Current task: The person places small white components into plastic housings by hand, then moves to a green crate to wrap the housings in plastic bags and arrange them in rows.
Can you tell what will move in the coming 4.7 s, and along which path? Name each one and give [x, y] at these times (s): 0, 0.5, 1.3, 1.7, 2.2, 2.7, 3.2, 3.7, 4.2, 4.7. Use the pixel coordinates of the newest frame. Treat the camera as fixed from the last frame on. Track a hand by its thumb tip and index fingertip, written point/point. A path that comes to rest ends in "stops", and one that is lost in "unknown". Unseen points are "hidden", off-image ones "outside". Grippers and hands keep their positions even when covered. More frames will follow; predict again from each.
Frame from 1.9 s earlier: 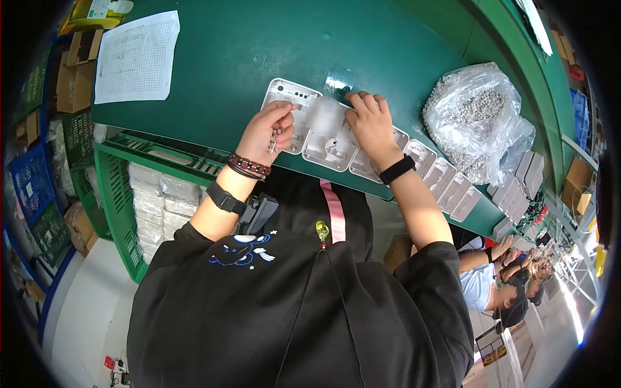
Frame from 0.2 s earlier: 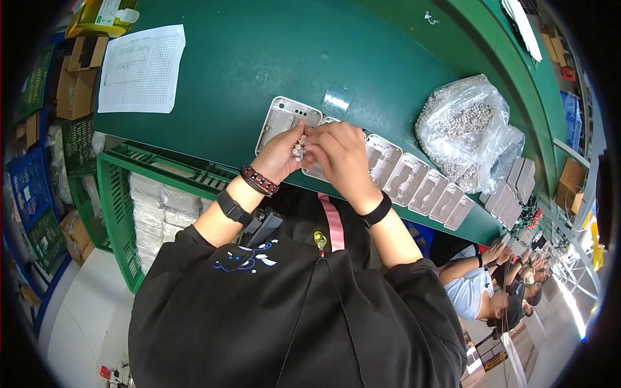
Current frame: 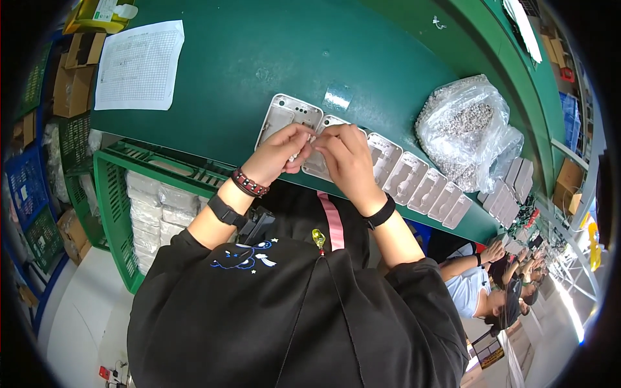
handful of small white components: [296, 153] [302, 148] [257, 129] hidden hidden hidden hidden hidden hidden hidden
handful of small white components: hidden hidden hidden hidden hidden [476, 149] [494, 186] [489, 210] [483, 208] [457, 233]
left hand: [302, 133]/[314, 139] [300, 140]/[306, 138] [250, 111]/[259, 112] [410, 156]/[408, 154] [471, 130]/[474, 117] [430, 190]/[427, 186] [485, 171]/[487, 175] [489, 185]/[493, 193] [491, 190]/[490, 202] [463, 227]/[453, 234]
right hand: [320, 149]/[322, 144] [311, 144]/[314, 141] [345, 141]/[342, 124] [370, 225]/[372, 214] [441, 219]/[445, 212] [475, 148]/[478, 144] [495, 186]/[498, 185] [491, 213]/[499, 213] [488, 214]/[495, 214] [459, 234]/[465, 231]

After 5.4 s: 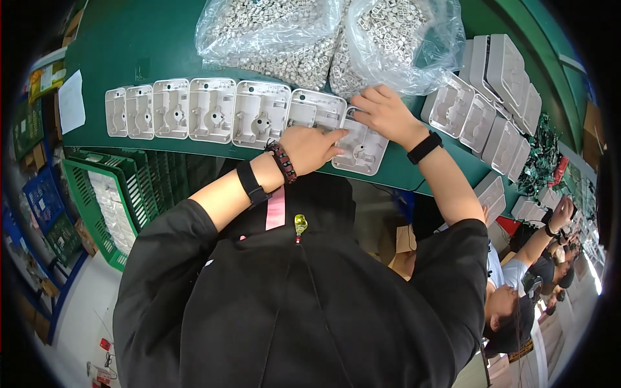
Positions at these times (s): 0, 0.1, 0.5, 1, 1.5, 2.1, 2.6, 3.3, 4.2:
handful of small white components: hidden hidden hidden [308, 137] hidden hidden [260, 134] hidden hidden
left hand: [340, 151]/[342, 132] [339, 150]/[343, 132] [327, 124]/[339, 124] [312, 140]/[311, 143] [293, 138]/[282, 136] [295, 131]/[284, 119] [247, 89]/[283, 110] [254, 109]/[266, 128] [245, 120]/[237, 112]
right hand: [368, 120]/[363, 115] [366, 120]/[361, 116] [358, 129]/[355, 116] [316, 143]/[314, 133] [302, 127]/[299, 121] [324, 102]/[317, 100] [269, 138]/[266, 123] [270, 123]/[271, 116] [269, 90]/[262, 87]

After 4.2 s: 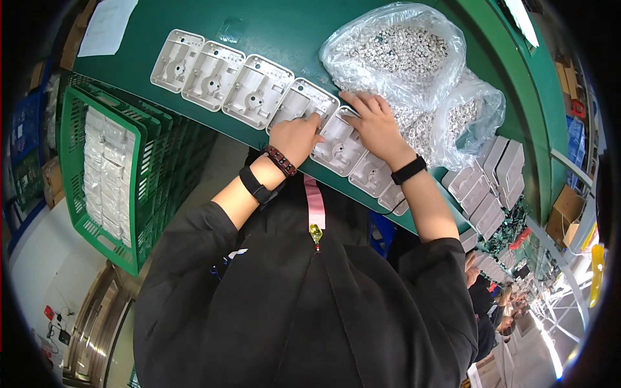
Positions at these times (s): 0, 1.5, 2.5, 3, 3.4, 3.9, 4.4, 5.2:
left hand: [319, 136]/[314, 126] [285, 107]/[279, 112] [265, 72]/[274, 86] [239, 69]/[248, 86] [243, 93]/[241, 96] [245, 99]/[239, 89] [214, 50]/[231, 62] [206, 74]/[207, 70]
right hand: [357, 122]/[351, 117] [312, 103]/[312, 100] [280, 99]/[280, 85] [233, 107]/[236, 100] [265, 84]/[266, 83] [273, 75]/[271, 73] [223, 78]/[223, 66] [220, 62]/[222, 56]

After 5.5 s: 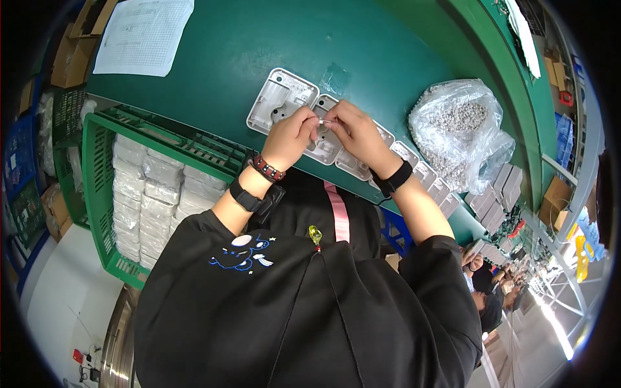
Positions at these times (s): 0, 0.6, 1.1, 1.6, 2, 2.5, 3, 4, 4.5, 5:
white plastic housing: [281, 103] [281, 103] [281, 103] [281, 103] [281, 103] [281, 103] [281, 103] [289, 106] [302, 111] [308, 120]
white plastic housing: [361, 155] [361, 155] [361, 155] [361, 155] [361, 155] [361, 155] [361, 155] [361, 155] [365, 148] [341, 142]
white plastic housing: [400, 165] [400, 165] [400, 165] [400, 165] [400, 165] [400, 165] [400, 165] [400, 165] [404, 172] [383, 166]
white plastic housing: [437, 194] [437, 194] [437, 194] [437, 194] [437, 194] [437, 194] [437, 194] [437, 194] [444, 203] [462, 219]
white plastic housing: [448, 207] [448, 207] [448, 207] [448, 207] [448, 207] [448, 207] [448, 207] [448, 207] [456, 215] [475, 231]
small white component: hidden hidden hidden hidden [472, 150] [408, 173] [304, 86] hidden hidden hidden
left hand: [317, 121]/[313, 122] [309, 121]/[305, 110] [304, 120]/[302, 110] [315, 113]/[311, 104] [390, 145]/[389, 139] [398, 173]/[397, 168] [284, 104]/[280, 92] [266, 103]/[266, 86] [256, 76]/[241, 76] [298, 83]/[267, 87]
right hand: [329, 119]/[331, 115] [336, 106]/[333, 103] [350, 114]/[341, 105] [482, 152]/[484, 149] [473, 151]/[474, 149] [422, 174]/[424, 172] [312, 94]/[312, 89] [384, 115]/[378, 105] [427, 193]/[437, 197] [432, 204]/[443, 201]

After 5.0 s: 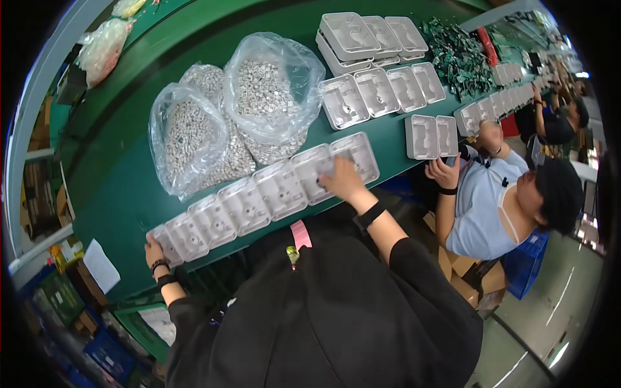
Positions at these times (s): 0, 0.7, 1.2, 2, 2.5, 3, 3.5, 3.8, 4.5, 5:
white plastic housing: [165, 244] [194, 236] [194, 236] [194, 236] [194, 236] [194, 236] [183, 243] [215, 229] [332, 160] hidden
white plastic housing: [187, 236] [220, 220] [220, 220] [220, 220] [220, 220] [220, 220] [214, 229] [251, 215] [368, 149] hidden
white plastic housing: [213, 221] [246, 198] [246, 198] [246, 198] [246, 198] [246, 198] [245, 209] [284, 193] [399, 136] hidden
white plastic housing: [244, 206] [291, 184] [291, 184] [287, 185] [351, 103] [352, 100] [355, 95] [355, 95] [355, 95] hidden
white plastic housing: [281, 189] [327, 167] [327, 167] [327, 170] [391, 91] [383, 90] [392, 88] [392, 88] [392, 88] hidden
white plastic housing: [315, 173] [360, 153] [360, 153] [365, 153] [421, 86] [411, 84] [421, 84] [421, 84] [421, 84] hidden
white plastic housing: [355, 158] [392, 140] [392, 140] [400, 138] [447, 81] [436, 80] [444, 82] [444, 82] [444, 82] hidden
left hand: [147, 232]/[151, 242] [285, 193]/[270, 192] [257, 194]/[242, 199] [288, 178]/[277, 192] [367, 91]/[358, 102] [349, 94]/[336, 99] [191, 240]/[184, 247] [216, 224]/[209, 229] [327, 175]/[315, 171] [214, 263]/[211, 258]
right hand: [321, 178]/[337, 157] [360, 156]/[383, 137] [356, 155]/[362, 147] [362, 150]/[366, 145] [428, 82]/[430, 80] [425, 85]/[430, 79] [256, 217]/[262, 191] [289, 202]/[303, 176] [394, 145]/[410, 131] [225, 259]/[214, 255]

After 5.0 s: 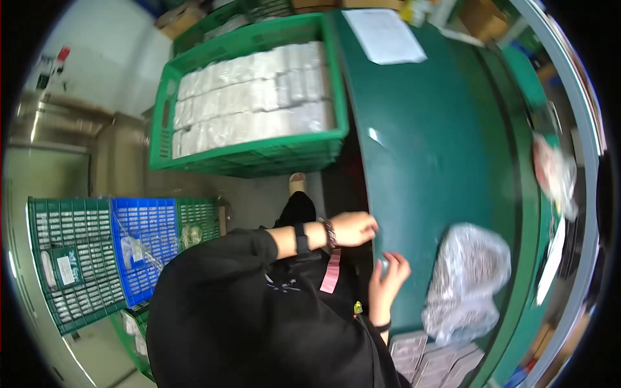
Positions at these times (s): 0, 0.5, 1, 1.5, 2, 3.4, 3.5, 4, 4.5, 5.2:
clear plastic bag: hidden [320, 114] [320, 114] [320, 114] [326, 118] [318, 87] [324, 91] [313, 134] [359, 133] [377, 70]
clear plastic bag: hidden [305, 111] [305, 111] [305, 111] [305, 111] hidden hidden [313, 138] [326, 123] [318, 102]
left hand: [372, 235]/[373, 228] [241, 128]/[242, 123] [312, 148]/[320, 145] [311, 129]/[311, 127] [323, 139]/[322, 137] [326, 65]/[326, 69] [332, 71]/[331, 75] [312, 115]/[310, 113] [312, 106]/[310, 112] [300, 60]/[305, 62]
right hand: [384, 264]/[393, 256] [325, 126]/[325, 114] [327, 108]/[324, 95] [336, 122]/[332, 114] [335, 120]/[332, 113] [312, 100]/[332, 83] [313, 108]/[325, 97] [319, 149]/[314, 143] [341, 134]/[341, 132] [347, 76]/[352, 77]

